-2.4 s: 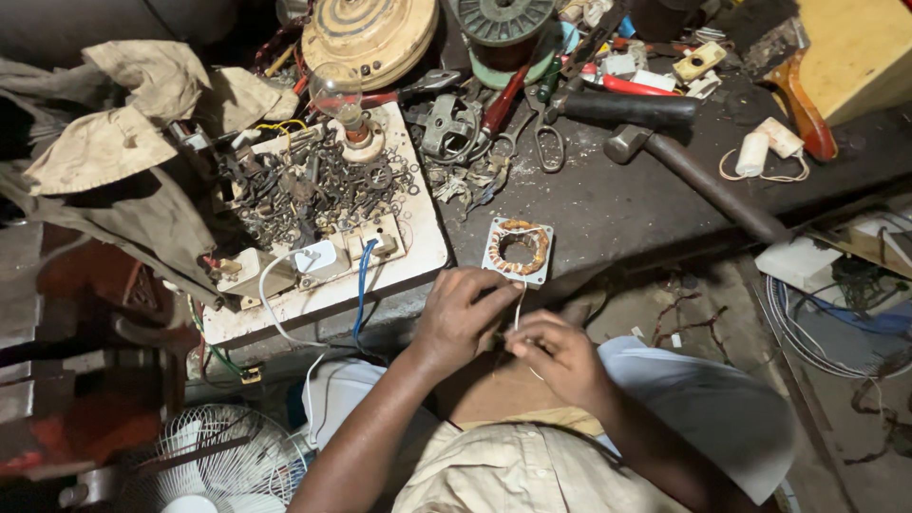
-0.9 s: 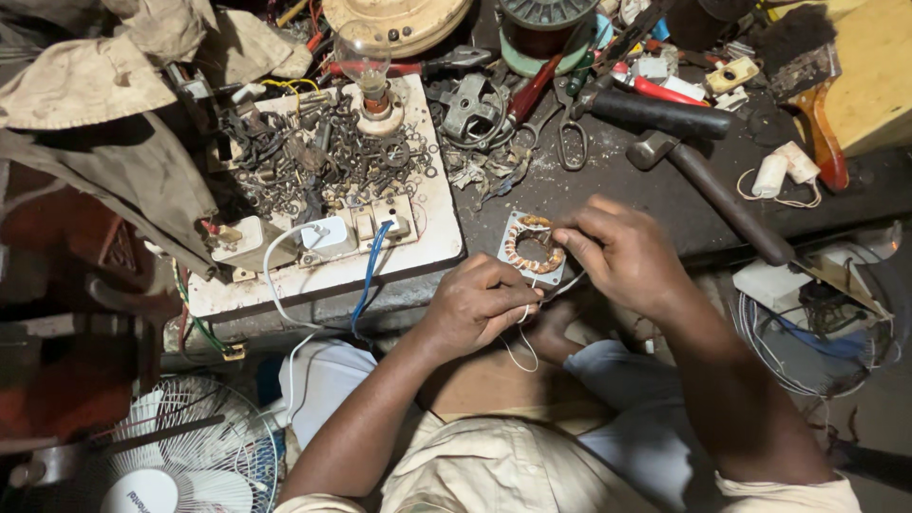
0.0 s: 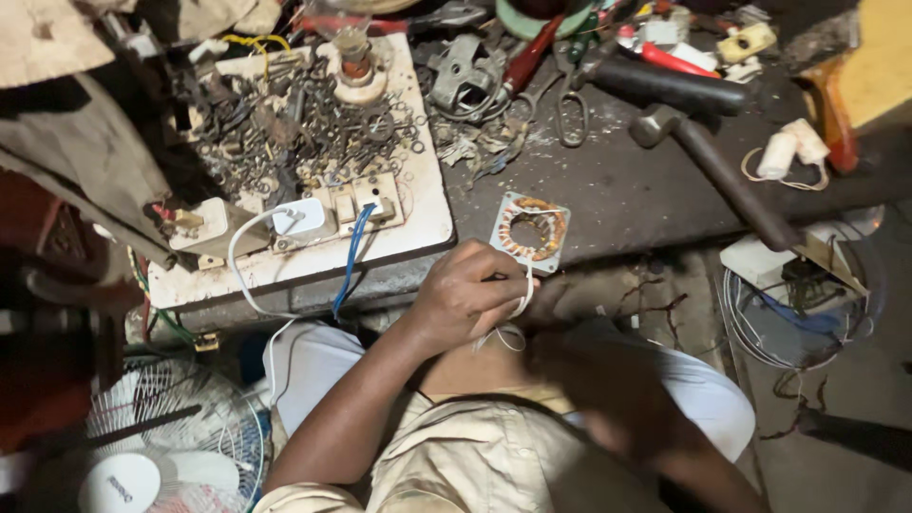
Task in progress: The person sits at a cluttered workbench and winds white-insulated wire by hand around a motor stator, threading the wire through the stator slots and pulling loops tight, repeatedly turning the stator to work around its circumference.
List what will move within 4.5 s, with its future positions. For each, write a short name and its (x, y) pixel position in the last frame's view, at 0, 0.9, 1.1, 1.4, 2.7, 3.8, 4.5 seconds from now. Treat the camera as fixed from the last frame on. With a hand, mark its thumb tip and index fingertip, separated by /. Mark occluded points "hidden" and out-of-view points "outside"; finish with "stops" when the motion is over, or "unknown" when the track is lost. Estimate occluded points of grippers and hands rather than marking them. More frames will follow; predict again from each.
white winding wire: (523, 302) (521, 299) (545, 299) (548, 301) (541, 311) (531, 276) (523, 306)
left hand: (519, 302)/(530, 287) (504, 287)/(515, 275) (502, 289)/(514, 275) (501, 291)/(515, 277) (512, 294)/(518, 282) stops
right hand: (557, 379)/(539, 349) (572, 311)/(582, 309) (597, 333)/(598, 324) (560, 328)/(554, 318) (536, 377)/(537, 375) (544, 267)/(541, 250) (561, 286)/(566, 274)

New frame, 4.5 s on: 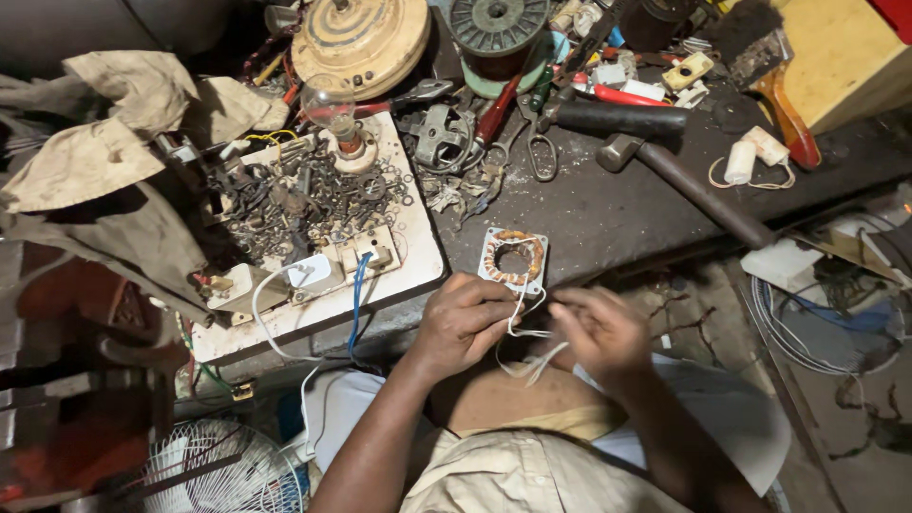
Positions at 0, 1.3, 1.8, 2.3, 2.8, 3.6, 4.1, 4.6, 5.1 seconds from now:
white winding wire: (524, 332) (510, 298) (530, 313) (517, 300) (524, 292) (529, 278) (524, 288) (575, 328) (551, 325)
left hand: (513, 323)/(514, 311) (509, 318)/(512, 307) (513, 320)/(514, 308) (510, 323)/(510, 302) (516, 304)/(507, 267) (513, 307)/(528, 280) (510, 305)/(526, 279) (507, 304)/(519, 280) (513, 303)/(502, 265)
right hand: (558, 309)/(562, 297) (534, 304)/(535, 297) (554, 350)/(568, 346) (520, 307)/(521, 292) (533, 273)/(534, 262) (532, 312)/(541, 309) (532, 307)/(549, 301) (599, 369)/(610, 374) (571, 373)/(578, 377)

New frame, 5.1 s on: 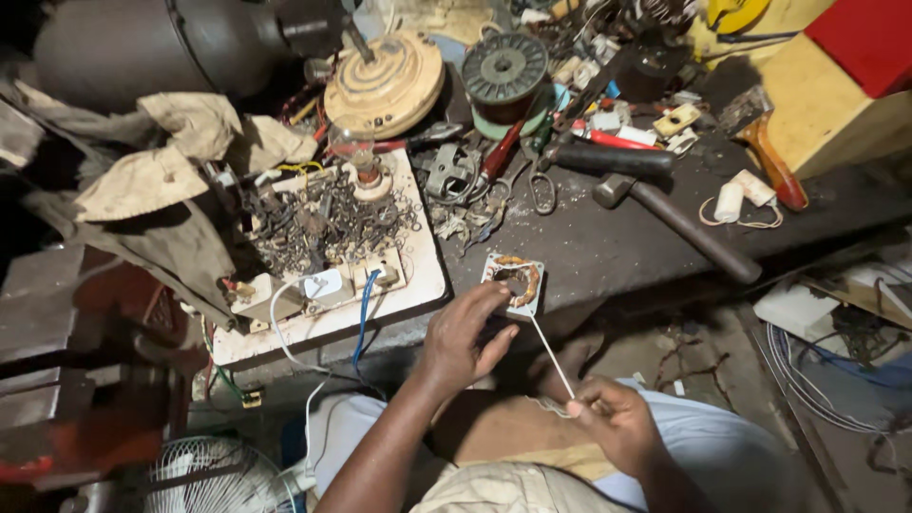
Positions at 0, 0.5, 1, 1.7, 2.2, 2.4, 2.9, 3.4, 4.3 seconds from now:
white winding wire: (553, 358) (532, 324) (548, 359) (545, 360) (539, 364) (539, 372) (552, 394) (563, 383) (540, 380)
left hand: (512, 330)/(502, 292) (591, 439)/(586, 391) outside outside outside outside/(661, 503) (552, 370)/(533, 337) (526, 333)/(498, 247) (530, 335)/(516, 227)
right hand: (572, 407)/(578, 411) (557, 409)/(562, 415) (560, 415)/(566, 417) (552, 424)/(561, 428) (546, 428)/(553, 431) (545, 429)/(550, 431) (564, 447)/(569, 448) (588, 461)/(601, 467) (554, 458)/(564, 463)

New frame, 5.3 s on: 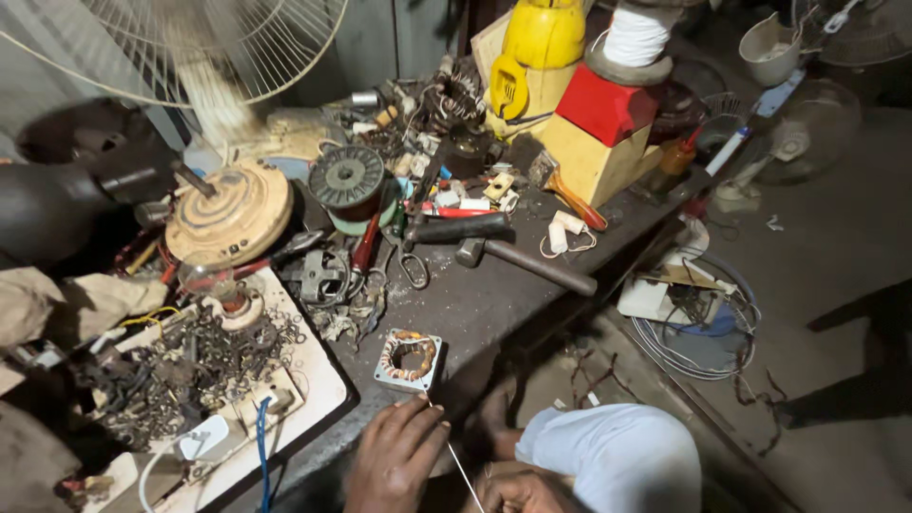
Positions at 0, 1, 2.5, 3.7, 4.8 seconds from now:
white winding wire: (462, 470) (416, 420) (435, 429) (422, 422) (426, 418)
left hand: (431, 456)/(441, 423) (441, 489)/(448, 470) (439, 445)/(433, 445) (424, 466)/(419, 461) (433, 462)/(428, 457)
right hand: outside (443, 499)/(447, 415) (494, 449)/(492, 436) (444, 318)/(440, 310) (445, 318)/(441, 312)

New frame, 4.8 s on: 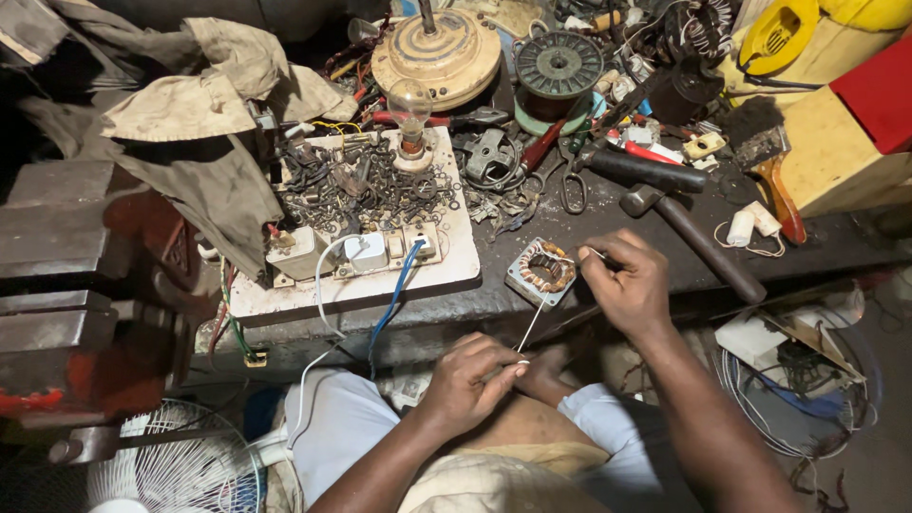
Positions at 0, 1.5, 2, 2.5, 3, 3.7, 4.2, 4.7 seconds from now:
white winding wire: (529, 331) (554, 350) (538, 324) (537, 324) (537, 329) (539, 331) (540, 334) (522, 339)
left hand: (521, 370)/(517, 363) (546, 361)/(547, 353) (533, 371)/(534, 356) (531, 370)/(531, 357) (545, 352)/(544, 313) (545, 364)/(559, 330) (552, 369)/(558, 297) (539, 379)/(546, 305)
right hand: (588, 251)/(586, 244) (615, 292)/(614, 283) (590, 250)/(587, 244) (579, 260)/(578, 254) (559, 306)/(562, 262) (564, 327)/(559, 309) (624, 342)/(623, 341) (584, 350)/(596, 331)

